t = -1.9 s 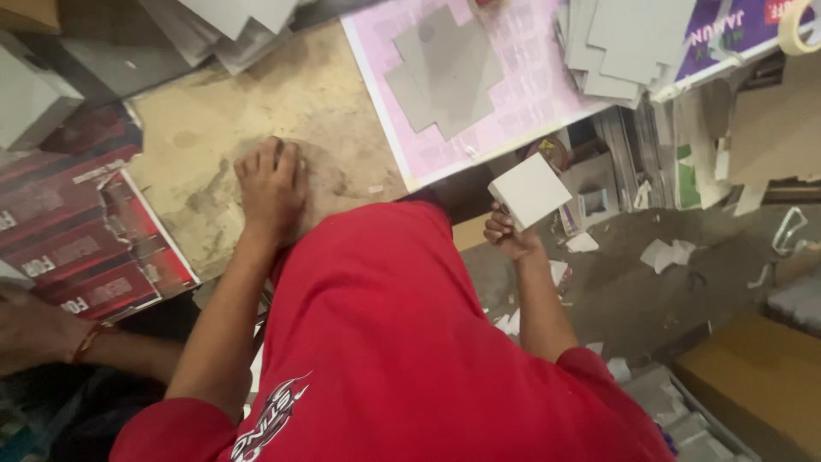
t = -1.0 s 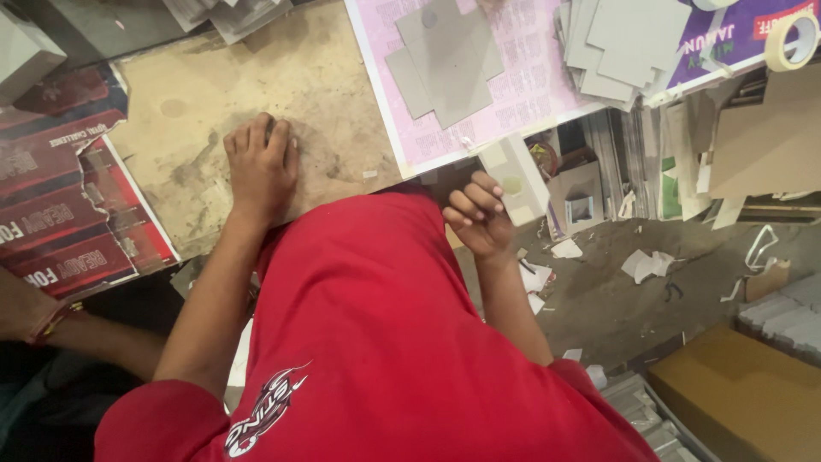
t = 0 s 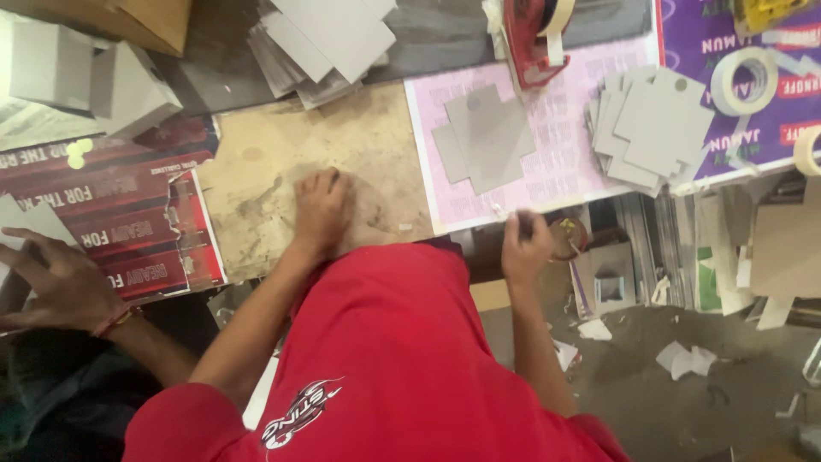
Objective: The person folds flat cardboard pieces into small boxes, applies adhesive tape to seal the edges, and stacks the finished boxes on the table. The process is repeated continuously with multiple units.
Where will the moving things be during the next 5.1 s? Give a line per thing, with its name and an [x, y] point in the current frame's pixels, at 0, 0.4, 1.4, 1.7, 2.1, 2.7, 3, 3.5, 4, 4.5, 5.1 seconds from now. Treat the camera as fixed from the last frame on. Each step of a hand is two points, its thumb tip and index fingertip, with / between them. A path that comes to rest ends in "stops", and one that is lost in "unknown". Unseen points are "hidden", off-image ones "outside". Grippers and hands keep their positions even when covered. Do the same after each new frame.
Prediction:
grey cardboard box blank with round sticker: [484, 139] [451, 147] [358, 172] [355, 172] [368, 186] [363, 158] [342, 178] [343, 180] [296, 164] stops
strips of masking tape: hidden hidden hidden hidden hidden hidden hidden hidden [552, 47] [556, 39] [539, 81]
left hand: [352, 193]/[348, 176] [383, 197]/[381, 168] [298, 145]/[312, 129] [302, 136]/[317, 152] [343, 150]/[355, 170] [262, 176]/[304, 163] [244, 171]/[281, 165] [341, 200]/[335, 197] [419, 182]/[415, 140] [533, 25]/outside [515, 17]/outside
right hand: [513, 218]/[521, 213] [454, 174]/[508, 110] [381, 183]/[375, 188] [395, 160]/[387, 152] [402, 145]/[392, 133] [427, 132]/[418, 132] [399, 133]/[384, 137] [411, 138]/[413, 129] [558, 43]/[550, 54] [556, 42]/[544, 50] [540, 86]/[528, 97]

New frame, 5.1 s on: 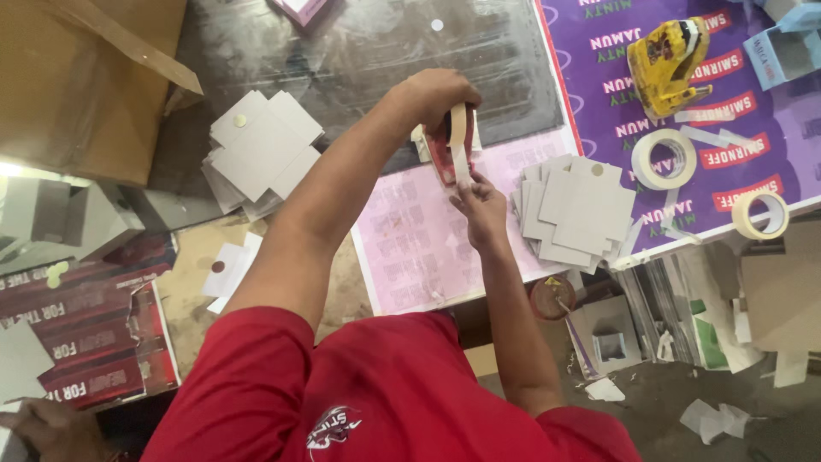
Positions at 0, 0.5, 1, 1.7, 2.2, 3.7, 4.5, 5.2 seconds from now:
grey cardboard box blank with round sticker: [231, 271] [231, 271] [231, 271] [231, 271] [231, 271] [245, 291] [255, 294] [242, 292]
strips of masking tape: [463, 177] [511, 152] [497, 132] [508, 161] [486, 206] [270, 237] [271, 243] [267, 234]
left hand: [427, 132]/[461, 113] [433, 133]/[463, 112] [440, 134]/[465, 114] [443, 132]/[470, 109] [449, 111]/[479, 86] [230, 296]/[225, 288] [240, 308]/[237, 288] [230, 284]/[231, 270]
right hand: [464, 182]/[457, 191] [486, 180]/[515, 154] [465, 153]/[491, 135] [475, 185]/[507, 160] [447, 225]/[489, 200] [278, 266]/[275, 229] [276, 286]/[277, 238] [276, 266]/[275, 229]

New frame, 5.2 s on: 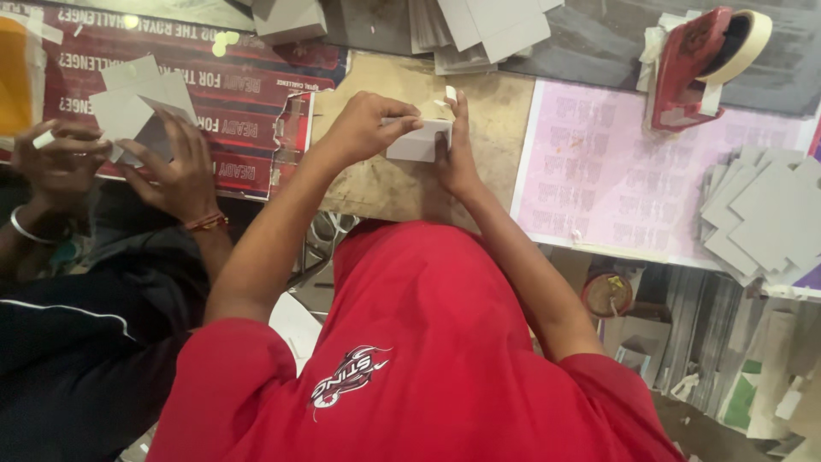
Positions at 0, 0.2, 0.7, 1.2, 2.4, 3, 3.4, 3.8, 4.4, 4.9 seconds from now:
grey cardboard box blank with round sticker: [418, 140] [418, 140] [421, 130] [426, 123] [431, 139] [429, 138] [430, 136] [438, 146] [475, 189] [416, 168]
strips of masking tape: [449, 94] [448, 93] hidden hidden [471, 98] hidden hidden hidden [476, 102] [434, 127]
left hand: [416, 124]/[414, 112] [412, 111]/[417, 97] [383, 120]/[381, 111] [371, 111]/[370, 92] [376, 141]/[370, 125] [353, 117]/[369, 116] [375, 132]/[378, 119] [380, 144]/[365, 131] [410, 213]/[408, 209] [377, 158]/[364, 152]
right hand: [437, 133]/[462, 92] [439, 133]/[462, 90] [446, 139]/[456, 108] [460, 140]/[459, 115] [467, 142]/[485, 97] [485, 154]/[471, 139] [484, 154]/[469, 145] [460, 154]/[450, 137] [484, 97]/[458, 107] [442, 164]/[450, 117]

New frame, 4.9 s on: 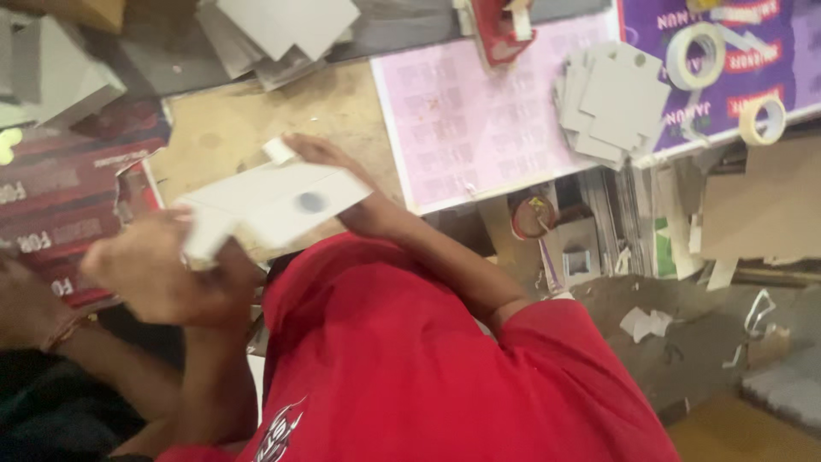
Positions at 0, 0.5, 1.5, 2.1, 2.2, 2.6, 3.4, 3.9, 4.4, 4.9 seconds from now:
grey cardboard box blank with round sticker: [269, 205] [268, 189] [277, 204] [287, 196] [287, 195] [285, 171] [330, 130] [358, 144] [339, 175] [338, 164]
strips of masking tape: [277, 151] [302, 171] [327, 159] [332, 155] [328, 158] [328, 152] hidden hidden [371, 131] [351, 110]
left hand: [207, 222]/[189, 222] [201, 180]/[197, 172] [230, 199]/[185, 200] [222, 183]/[190, 186] [213, 182]/[189, 184] [209, 171]/[179, 157] [195, 156]/[181, 145] [241, 132]/[232, 120] [300, 174]/[296, 166] [310, 168]/[308, 154]
right hand: [305, 184]/[288, 136] [331, 209]/[310, 180] [337, 193]/[328, 142] [348, 187]/[337, 143] [348, 187]/[332, 144] [353, 189]/[338, 160] [381, 169]/[369, 196] [410, 176]/[387, 178] [387, 181]/[385, 125] [357, 141]/[359, 102]

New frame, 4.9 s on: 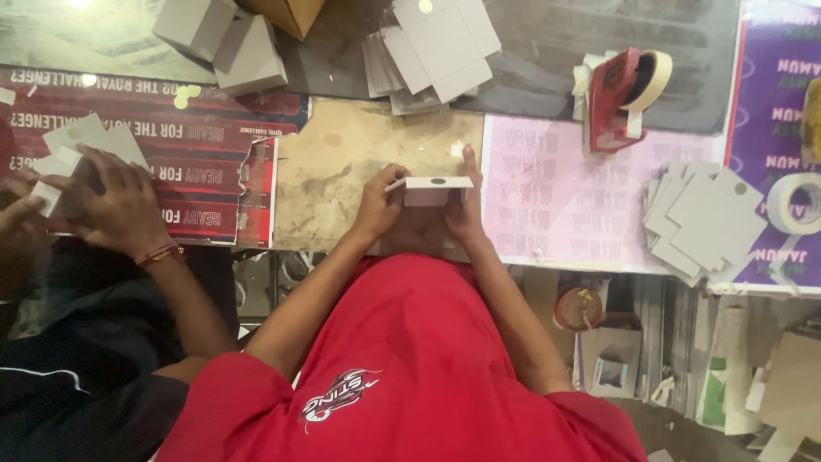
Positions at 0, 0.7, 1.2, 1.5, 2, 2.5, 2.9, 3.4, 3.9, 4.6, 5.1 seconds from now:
grey cardboard box blank with round sticker: [430, 191] [445, 189] [444, 186] [445, 188] [446, 190] [448, 192] [450, 189] [444, 190] [444, 192] [441, 191] [428, 194]
strips of masking tape: [458, 150] [455, 147] [454, 145] [453, 146] [455, 155] [470, 180] [471, 169] [468, 187] [480, 190] [480, 209] [446, 178]
left hand: [406, 186]/[409, 174] [449, 208]/[460, 175] [446, 203]/[456, 174] [447, 206]/[458, 175] [450, 207]/[458, 177] [450, 204]/[459, 180] [452, 206]/[459, 182] [447, 207]/[460, 180] [451, 207]/[460, 179] [451, 195]/[450, 161] [420, 151]/[405, 161]
right hand: [453, 177]/[467, 146] [419, 202]/[465, 151] [418, 201]/[469, 148] [419, 201]/[466, 148] [440, 208]/[468, 152] [475, 192]/[472, 195] [460, 195]/[468, 194] [453, 195]/[466, 188] [458, 193]/[463, 178] [452, 201]/[465, 190] [433, 218]/[438, 216]

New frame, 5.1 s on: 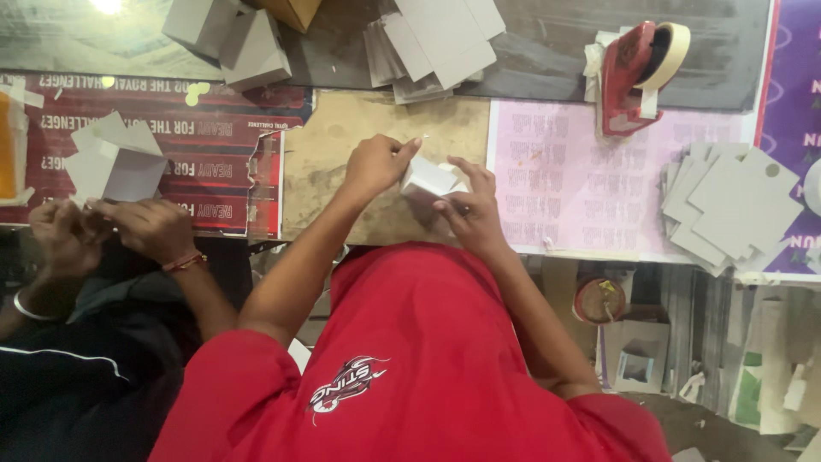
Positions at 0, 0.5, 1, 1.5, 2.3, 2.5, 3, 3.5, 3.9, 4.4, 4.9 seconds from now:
grey cardboard box blank with round sticker: [431, 184] [439, 185] [434, 190] [433, 181] [432, 181] [434, 180] [398, 156] [406, 165] [427, 170] stops
strips of masking tape: [448, 167] [461, 150] [440, 162] [442, 153] [442, 151] [442, 150] [448, 147] [454, 144] [450, 150] [446, 152] [469, 161]
left hand: [421, 140]/[408, 150] [436, 170]/[419, 181] [443, 172]/[429, 176] [447, 162]/[429, 171] [446, 157]/[435, 164] [445, 158]/[430, 165] [426, 182]/[423, 167] [434, 200]/[430, 175] [426, 181]/[429, 143] [425, 182]/[431, 153] [426, 181]/[430, 151]
right hand: [435, 207]/[441, 206] [455, 186]/[452, 182] [443, 189]/[432, 181] [440, 181]/[431, 175] [441, 179]/[429, 169] [439, 179]/[430, 165] [432, 176]/[450, 151] [439, 177]/[443, 154] [429, 185]/[440, 153] [429, 187]/[439, 159] [465, 171]/[485, 139]

